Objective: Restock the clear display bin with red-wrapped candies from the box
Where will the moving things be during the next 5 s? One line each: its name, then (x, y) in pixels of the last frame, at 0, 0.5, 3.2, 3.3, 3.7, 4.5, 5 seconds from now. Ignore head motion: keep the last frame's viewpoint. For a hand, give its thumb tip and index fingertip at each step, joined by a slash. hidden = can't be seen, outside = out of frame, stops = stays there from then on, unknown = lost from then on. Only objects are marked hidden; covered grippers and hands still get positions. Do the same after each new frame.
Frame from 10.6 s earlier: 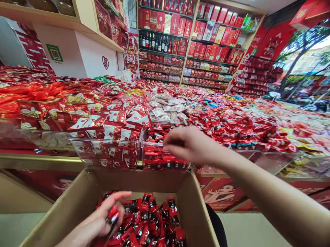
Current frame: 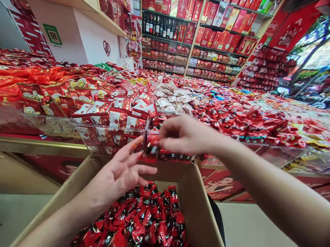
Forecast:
red and black wrapped candy: (152, 147) (125, 193) hidden hidden (132, 192) (134, 192) (141, 171)
left hand: (142, 169)/(145, 145) (128, 200)/(133, 189) unknown
right hand: (164, 142)/(163, 145) (149, 128)/(154, 139) (168, 136)/(169, 137) (167, 139)/(169, 140) (167, 148)/(166, 143) (164, 151)/(163, 145) (154, 154)/(156, 154)

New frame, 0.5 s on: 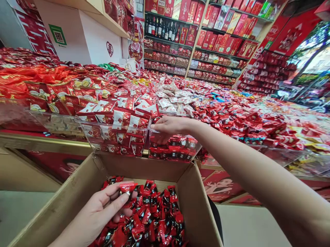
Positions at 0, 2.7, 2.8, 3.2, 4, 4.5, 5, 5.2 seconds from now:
red and black wrapped candy: (127, 189) hidden hidden (134, 189) (136, 189) (144, 168) (177, 111) hidden
right hand: (151, 128)/(156, 137) (170, 135)/(171, 137) (169, 139)/(171, 139) (168, 147)/(167, 142) (166, 150)/(165, 145) (157, 152)/(159, 152) (177, 116)/(175, 117) (166, 128)/(165, 127)

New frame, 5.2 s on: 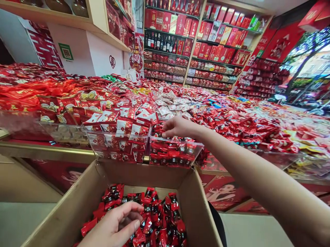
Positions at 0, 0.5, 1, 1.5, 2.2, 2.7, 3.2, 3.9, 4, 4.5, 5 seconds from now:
red and black wrapped candy: hidden hidden hidden hidden hidden hidden hidden (177, 127) (180, 125) (188, 126) (190, 129)
left hand: (140, 217)/(145, 211) (139, 221)/(145, 214) (141, 228)/(147, 223) (138, 236)/(146, 227) (137, 241)/(145, 229) (138, 238)/(145, 229) (148, 210)/(156, 187) (163, 140)/(167, 142) (164, 144)/(167, 145) (176, 148)/(174, 147) (181, 146)/(176, 149)
right hand: (166, 135)/(165, 134) (160, 144)/(160, 143) (158, 146)/(161, 144) (157, 147)/(162, 145) (157, 147)/(162, 146) (157, 146)/(161, 146) (161, 140)/(162, 143) (178, 123)/(180, 126) (181, 121)/(183, 124) (188, 121)/(189, 123) (190, 123)/(192, 126)

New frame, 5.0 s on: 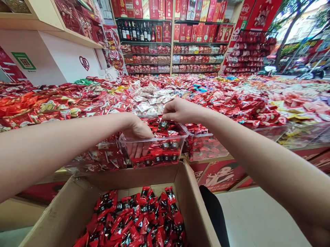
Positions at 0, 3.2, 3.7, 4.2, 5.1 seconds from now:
left hand: (157, 147)/(154, 150) outside outside outside/(118, 245) (123, 234)/(125, 227)
right hand: (163, 119)/(166, 121) (161, 139)/(158, 138) (157, 141)/(153, 142) (156, 142)/(155, 140) (159, 221)/(158, 216)

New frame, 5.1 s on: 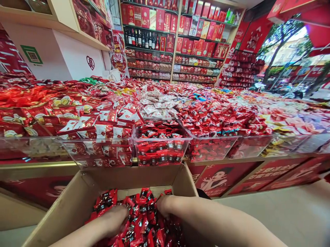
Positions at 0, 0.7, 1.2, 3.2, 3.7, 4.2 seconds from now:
red and black wrapped candy: hidden (149, 187) (140, 182) (147, 134) (140, 129) hidden
red and black wrapped candy: hidden hidden hidden hidden (138, 191) (129, 176)
left hand: (124, 231)/(126, 224) (143, 190)/(148, 191) (136, 179)/(141, 189) unknown
right hand: (159, 219)/(158, 214) (147, 197)/(153, 189) (144, 185)/(145, 189) (153, 137)/(151, 134) (146, 136)/(146, 137) (140, 149)/(139, 150)

